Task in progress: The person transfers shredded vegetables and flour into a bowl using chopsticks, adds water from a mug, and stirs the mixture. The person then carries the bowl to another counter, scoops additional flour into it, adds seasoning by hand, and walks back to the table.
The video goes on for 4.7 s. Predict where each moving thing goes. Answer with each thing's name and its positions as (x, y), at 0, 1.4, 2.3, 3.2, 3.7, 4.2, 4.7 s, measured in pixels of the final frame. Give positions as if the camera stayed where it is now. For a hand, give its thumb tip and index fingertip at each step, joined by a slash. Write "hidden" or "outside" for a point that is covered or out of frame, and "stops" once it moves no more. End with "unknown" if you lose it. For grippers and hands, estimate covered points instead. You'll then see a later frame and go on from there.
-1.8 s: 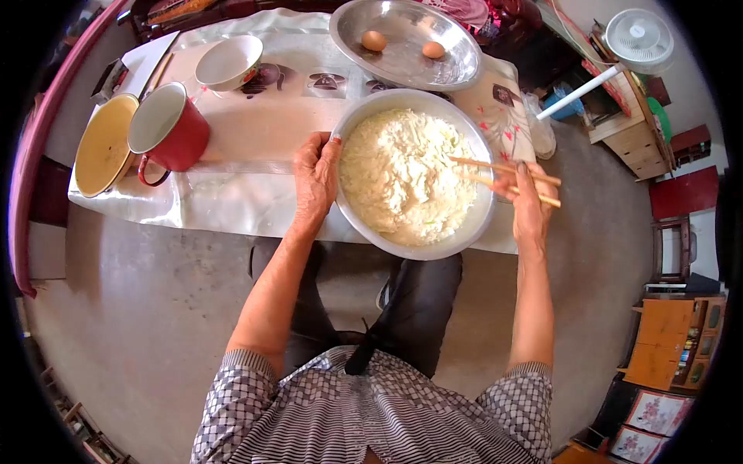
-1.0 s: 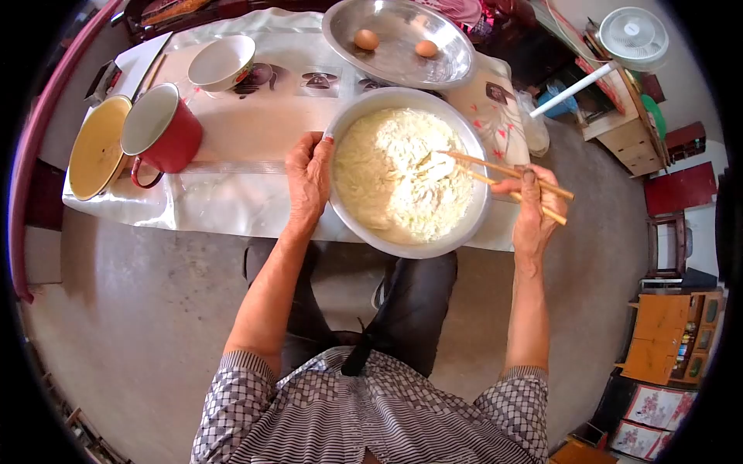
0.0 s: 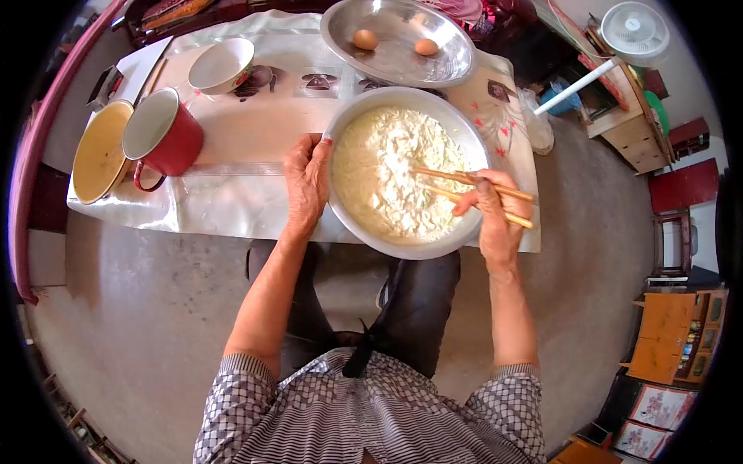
pair of wooden chopsticks: (475, 194) (453, 234) (452, 188) (519, 214) (479, 158) (524, 191) (455, 205)
right hand: (489, 180)/(477, 177) (467, 224)/(454, 216) (465, 172)/(454, 170) (534, 196)/(523, 200) (497, 141)/(482, 144) (549, 177)/(532, 180) (476, 184)/(461, 185)

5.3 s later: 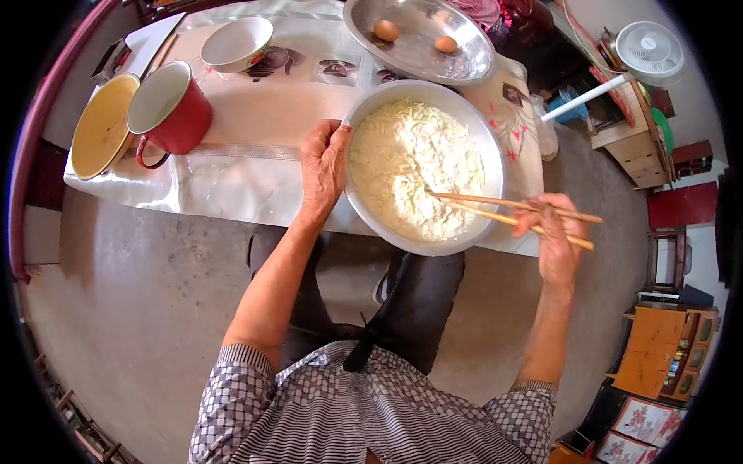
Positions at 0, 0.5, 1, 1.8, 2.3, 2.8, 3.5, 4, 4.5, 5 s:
pair of wooden chopsticks: (515, 213) (514, 181) (483, 195) (485, 141) (501, 169) (522, 187) (507, 146) (502, 185) (511, 167) (536, 149)
right hand: (539, 207)/(524, 202) (529, 171)/(517, 162) (496, 180)/(481, 178) (493, 136)/(480, 134) (511, 159)/(498, 157) (541, 175)/(527, 174) (533, 136)/(515, 133) (514, 167)/(498, 168) (523, 147)/(506, 151) (546, 133)/(535, 137)

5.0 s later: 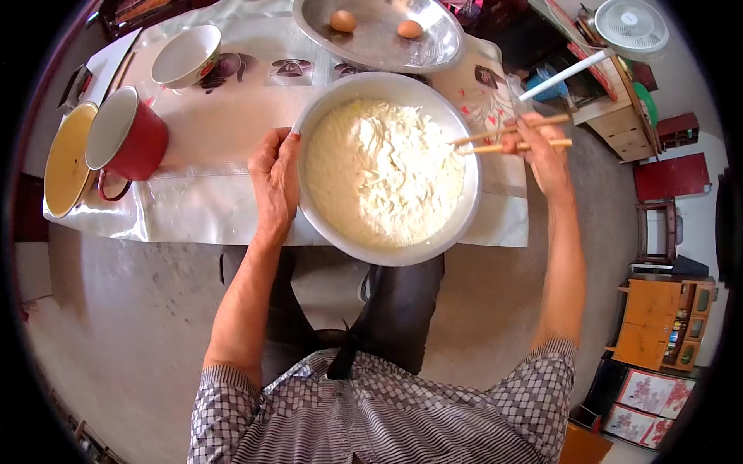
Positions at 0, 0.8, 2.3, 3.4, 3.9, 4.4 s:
metal mixing bowl of batter: (387, 168) (386, 171) (361, 200) (474, 177) (593, 191) (633, 194)
pair of wooden chopsticks: (512, 138) (484, 178) (462, 260) (484, 282) (590, 247) (631, 231)
left hand: (294, 134)/(299, 140) (291, 135)/(298, 141) (337, 237)/(329, 220) (414, 158)/(416, 160) (573, 176)/(576, 170) (631, 181)/(627, 180)
right hand: (522, 120)/(510, 125) (501, 163)/(486, 165) (369, 308)/(364, 296) (491, 305)/(488, 299) (460, 320)/(458, 324) (601, 260)/(597, 260)

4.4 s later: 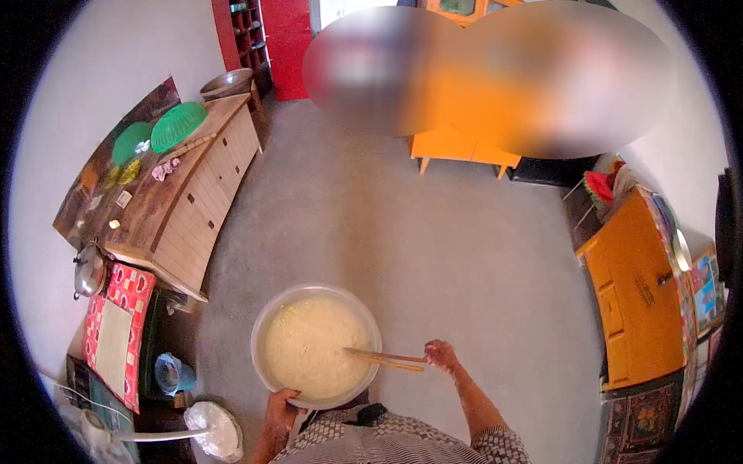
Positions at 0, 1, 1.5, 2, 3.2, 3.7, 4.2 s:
metal mixing bowl of batter: (316, 347) (328, 99) (334, 67) (344, 49) (384, 36) stops
pair of wooden chopsticks: (385, 358) (357, 86) (352, 59) (359, 42) (395, 32) stops
left hand: (295, 391)/(296, 380) (314, 106)/(313, 110) (321, 71)/(321, 73) (334, 49)/(334, 52) (378, 34)/(378, 36) (383, 34)/(382, 36) (384, 35)/(383, 37)
right hand: (426, 352)/(426, 352) (391, 147)/(392, 151) (384, 141)/(383, 141) (375, 75)/(375, 77) (417, 61)/(416, 63) (418, 57)/(418, 58) (419, 49)/(419, 51)

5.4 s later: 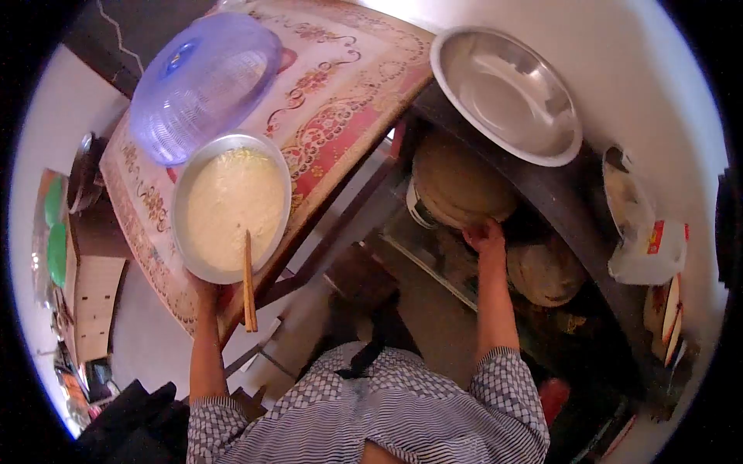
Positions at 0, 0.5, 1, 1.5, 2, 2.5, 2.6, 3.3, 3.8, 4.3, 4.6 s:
round wooden lid: (462, 180) (471, 177) (370, 189) (330, 80) (339, 100) stops
left hand: (205, 262)/(193, 256) (209, 256)/(196, 248) (206, 252)/(195, 242) (202, 251)/(192, 240) (197, 261)/(182, 256) (203, 268)/(186, 266) (204, 270)/(187, 268) (202, 273)/(187, 270) (201, 276)/(187, 272) (200, 273)/(188, 267) (199, 270)/(187, 263)
right hand: (486, 214)/(481, 216) (503, 213)/(496, 210) (442, 247)/(429, 233) (357, 106)/(357, 108) (401, 191)/(398, 191) (462, 202)/(462, 199) (454, 199)/(454, 196) (453, 196)/(452, 194) (443, 196)/(442, 193) (472, 192)/(469, 188) (476, 196)/(474, 192)

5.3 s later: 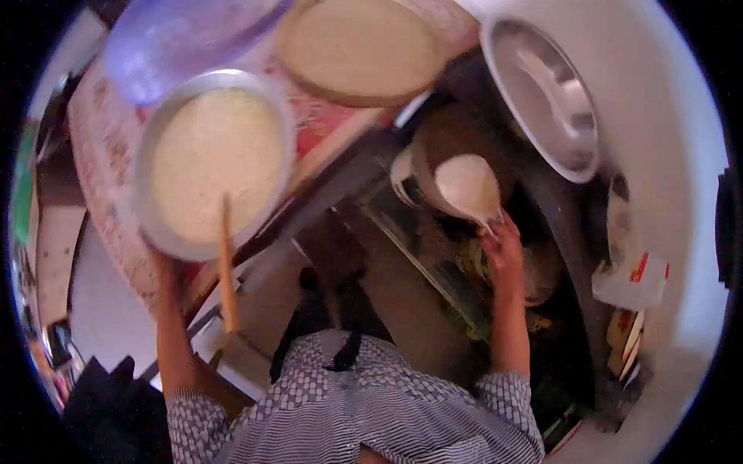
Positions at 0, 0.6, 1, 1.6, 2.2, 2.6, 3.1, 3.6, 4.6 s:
flour scoop: (468, 188) (251, 126) (149, 155) (322, 98) (465, 164) (460, 161) (455, 158) (450, 154) (471, 184)
left hand: (168, 229)/(156, 216) (169, 211)/(159, 202) (168, 209)/(157, 201) (166, 217)/(158, 201) (172, 228)/(168, 218) (167, 235)/(162, 225) (170, 230)/(165, 222) (173, 241)/(167, 234) (175, 215)/(167, 204)
right hand: (493, 222)/(492, 205) (332, 172)/(320, 99) (216, 184)/(156, 166) (385, 165)/(385, 118) (483, 174)/(481, 169) (462, 166)/(460, 161) (465, 169)/(463, 164) (474, 172)/(471, 167) (496, 213)/(492, 199)

